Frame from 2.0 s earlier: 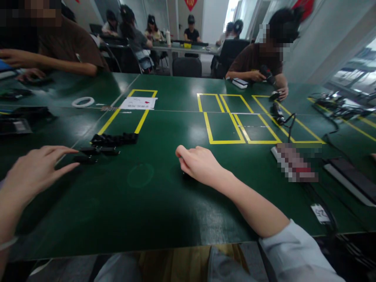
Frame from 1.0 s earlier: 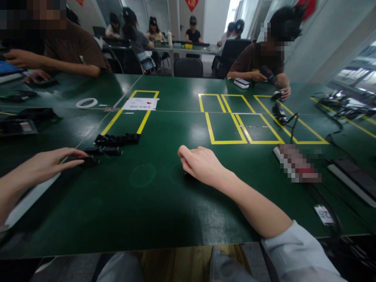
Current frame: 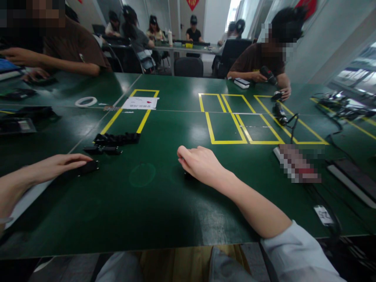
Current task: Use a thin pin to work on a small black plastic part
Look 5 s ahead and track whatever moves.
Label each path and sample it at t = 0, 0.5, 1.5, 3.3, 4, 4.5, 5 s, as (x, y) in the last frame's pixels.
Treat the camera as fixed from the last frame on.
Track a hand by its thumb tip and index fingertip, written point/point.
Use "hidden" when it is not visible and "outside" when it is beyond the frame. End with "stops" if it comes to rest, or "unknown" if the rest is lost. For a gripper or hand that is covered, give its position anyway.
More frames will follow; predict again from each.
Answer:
small black plastic part: (88, 168) (87, 167) (82, 134) (100, 136) stops
left hand: (88, 163)/(91, 161) (91, 173)/(89, 162) (85, 139)/(82, 130) (98, 139)/(102, 131) unknown

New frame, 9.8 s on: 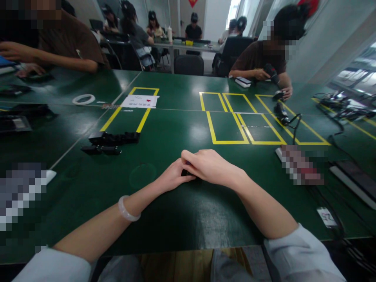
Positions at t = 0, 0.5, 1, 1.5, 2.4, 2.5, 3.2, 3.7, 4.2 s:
left hand: (196, 178)/(196, 173) (196, 178)/(196, 172) (196, 178)/(195, 171) (196, 177)/(195, 171) (197, 178)/(195, 171) (196, 178)/(195, 171) (197, 178)/(196, 171) (198, 178)/(195, 162) (198, 177)/(194, 162)
right hand: (184, 166)/(186, 165) (184, 165)/(189, 163) (185, 164)/(189, 162) (185, 165)/(187, 164) (185, 165)/(188, 163) (185, 164)/(188, 163) (186, 165)/(188, 165) (190, 156)/(191, 155) (189, 156)/(190, 156)

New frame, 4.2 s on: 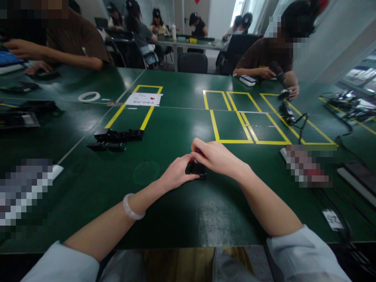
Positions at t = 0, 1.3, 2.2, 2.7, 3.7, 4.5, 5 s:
right hand: (193, 154)/(194, 154) (192, 157)/(194, 157) (191, 162)/(192, 163) (190, 159)/(193, 159) (190, 158)/(191, 158) (192, 160)/(190, 157) (189, 159)/(192, 157)

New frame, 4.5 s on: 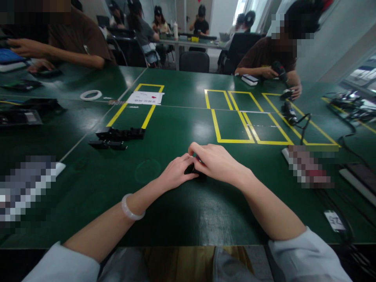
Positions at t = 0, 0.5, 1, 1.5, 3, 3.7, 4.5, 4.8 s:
right hand: (194, 158)/(191, 156) (190, 158)/(193, 156) (191, 157)/(195, 156) (192, 157)/(192, 156) (193, 150)/(194, 149) stops

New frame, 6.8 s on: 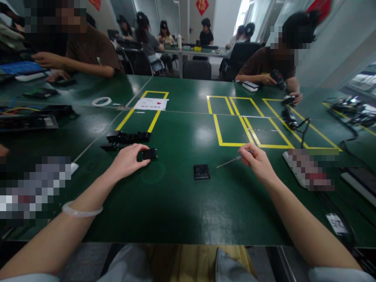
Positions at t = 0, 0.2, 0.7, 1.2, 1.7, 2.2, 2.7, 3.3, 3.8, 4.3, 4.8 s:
small black plastic part: (149, 154) (145, 153) (146, 152) (144, 156) (158, 159) (174, 159) (176, 162) (176, 163) (159, 160) (142, 147) (138, 143)
thin metal pin tool with a small handle: (234, 160) (235, 163) (235, 165) (209, 143) (166, 143) (178, 147) (181, 156) (193, 151) (204, 147) (228, 155) (227, 155)
left hand: (149, 160)/(149, 151) (145, 159)/(143, 150) (147, 157)/(147, 147) (145, 160)/(145, 150) (156, 164)/(158, 155) (172, 164)/(174, 155) (173, 168)/(178, 161) (174, 169)/(179, 162) (157, 162)/(159, 158) (141, 149)/(141, 146) (135, 144)/(137, 141)
right hand: (241, 150)/(242, 154) (242, 155)/(242, 158) (241, 158)/(241, 161) (210, 146)/(206, 147) (162, 162)/(162, 151) (176, 159)/(174, 151) (176, 163)/(177, 158) (177, 167)/(176, 160) (198, 158)/(200, 151) (220, 163)/(221, 157) (221, 164)/(221, 159)

